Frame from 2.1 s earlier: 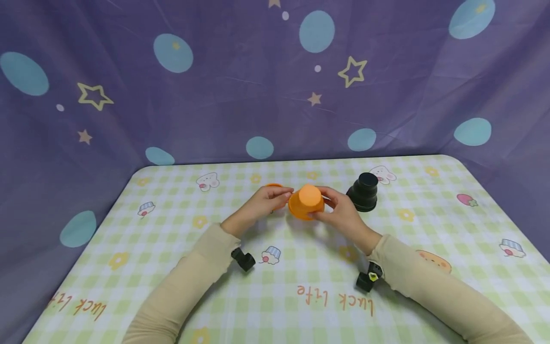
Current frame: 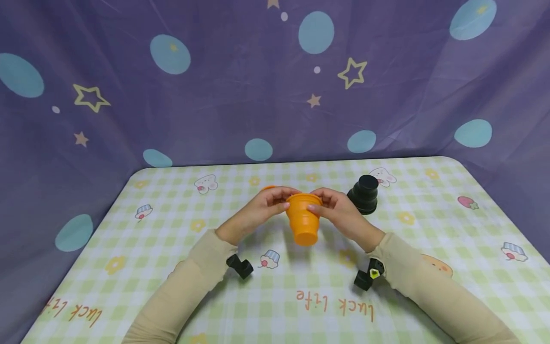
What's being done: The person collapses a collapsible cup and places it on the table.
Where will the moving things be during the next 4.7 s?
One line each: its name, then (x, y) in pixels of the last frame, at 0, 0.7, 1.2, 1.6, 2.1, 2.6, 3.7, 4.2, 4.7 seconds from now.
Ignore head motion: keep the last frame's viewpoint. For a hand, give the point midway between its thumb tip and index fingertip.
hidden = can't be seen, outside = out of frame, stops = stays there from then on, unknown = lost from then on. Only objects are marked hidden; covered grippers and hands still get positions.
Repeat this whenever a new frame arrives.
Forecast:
orange collapsible cup: (303, 218) (301, 216) (300, 214) (301, 209) (308, 199) (306, 198) (303, 211) (303, 211) (308, 204)
left hand: (290, 199) (293, 200) (292, 197) (292, 192) (290, 185) (292, 187) (294, 194) (294, 189) (293, 188)
right hand: (300, 203) (299, 204) (299, 202) (301, 197) (308, 188) (307, 188) (297, 199) (300, 200) (308, 192)

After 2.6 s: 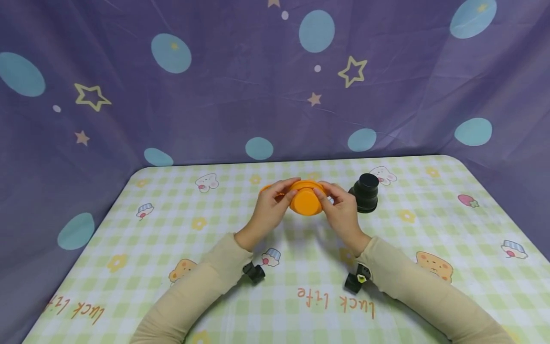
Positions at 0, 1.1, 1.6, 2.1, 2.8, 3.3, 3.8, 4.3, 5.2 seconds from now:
orange collapsible cup: (307, 197) (303, 209) (303, 209) (308, 202) (302, 205) (302, 215) (302, 207) stops
left hand: (292, 185) (295, 192) (294, 187) (293, 186) (292, 190) (297, 198) (291, 189) (288, 188) (292, 192)
right hand: (308, 187) (298, 197) (300, 198) (308, 191) (304, 195) (296, 207) (299, 202) (304, 194) (304, 193)

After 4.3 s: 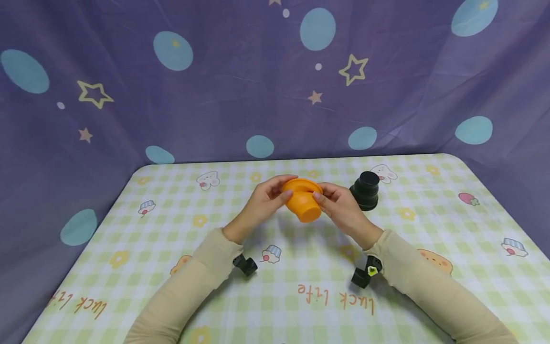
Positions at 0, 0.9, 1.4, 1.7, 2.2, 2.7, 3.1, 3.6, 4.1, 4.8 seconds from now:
right hand: (304, 191) (305, 190) (297, 197) (295, 199) (304, 190) stops

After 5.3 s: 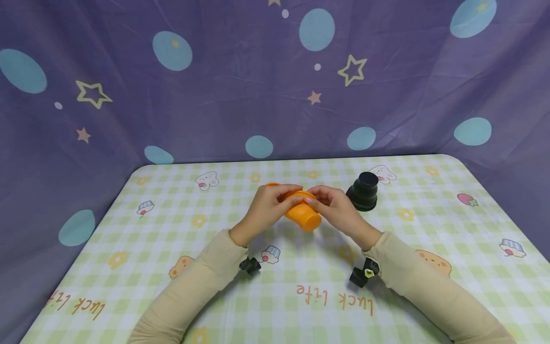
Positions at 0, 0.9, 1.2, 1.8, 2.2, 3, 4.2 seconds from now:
right hand: (298, 198) (306, 188) (304, 190) (302, 191) (304, 190) (298, 197) (301, 196)

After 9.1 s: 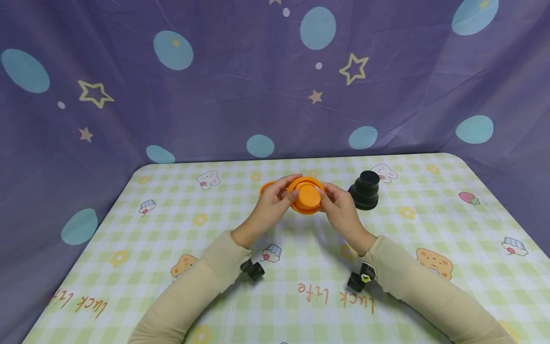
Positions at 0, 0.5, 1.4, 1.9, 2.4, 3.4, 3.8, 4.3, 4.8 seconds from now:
orange collapsible cup: (307, 195) (301, 195) (304, 209) (305, 208) (303, 210) (304, 199) stops
left hand: (295, 182) (290, 181) (299, 194) (299, 194) (294, 196) (295, 191) (292, 185) stops
right hand: (306, 188) (306, 187) (298, 200) (299, 200) (298, 202) (305, 192) stops

